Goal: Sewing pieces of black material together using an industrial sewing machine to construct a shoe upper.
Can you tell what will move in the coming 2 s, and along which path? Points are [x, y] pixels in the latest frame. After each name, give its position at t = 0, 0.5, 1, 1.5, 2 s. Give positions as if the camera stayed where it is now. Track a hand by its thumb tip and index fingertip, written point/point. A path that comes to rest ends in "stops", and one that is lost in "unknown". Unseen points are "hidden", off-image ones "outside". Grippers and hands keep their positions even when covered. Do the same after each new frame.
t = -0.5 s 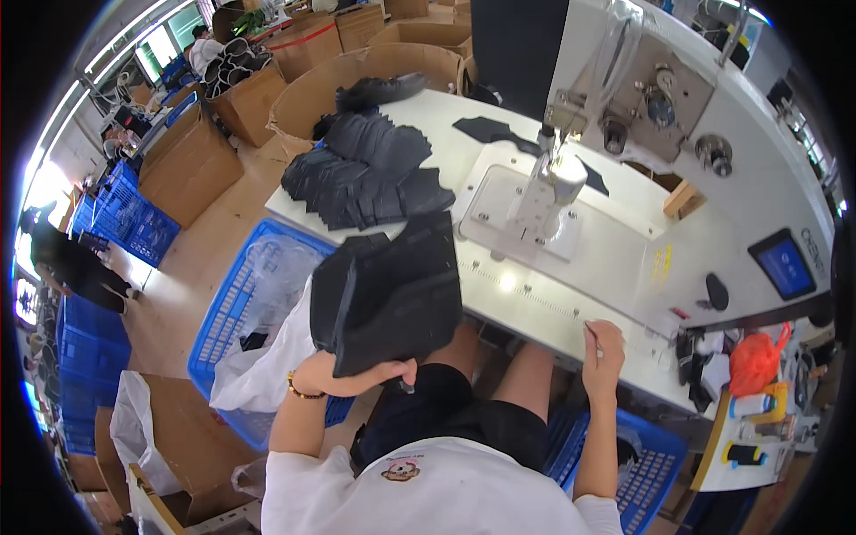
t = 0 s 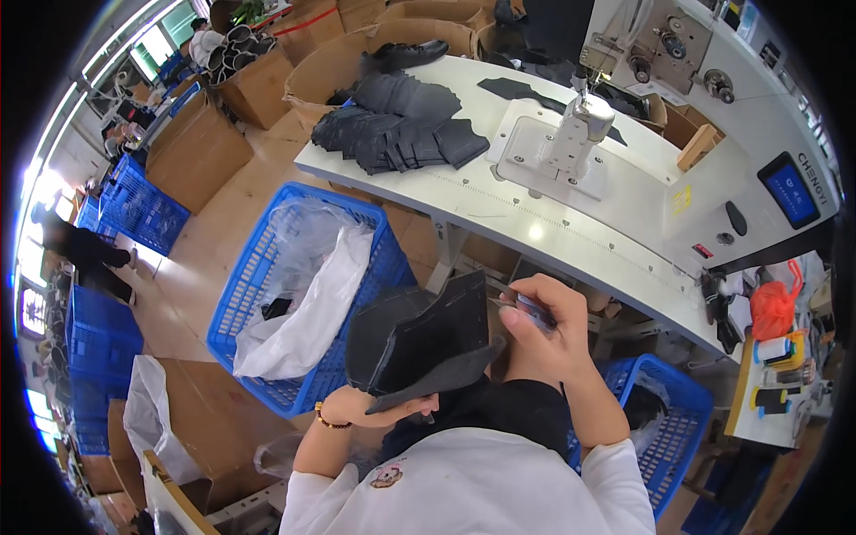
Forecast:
black stitched shoe upper: [423, 341] [424, 297] [439, 213] [460, 190] [323, 117]
small thread snips: [524, 306] [513, 220] [540, 106] [562, 49] [635, 224]
left hand: [427, 404]/[432, 407] [411, 349]/[423, 352] [426, 271]/[431, 290] [470, 294]/[482, 315] [363, 141]/[397, 171]
right hand: [508, 314]/[516, 297] [502, 222]/[507, 227] [530, 114]/[540, 122] [561, 61]/[555, 70] [628, 225]/[636, 213]

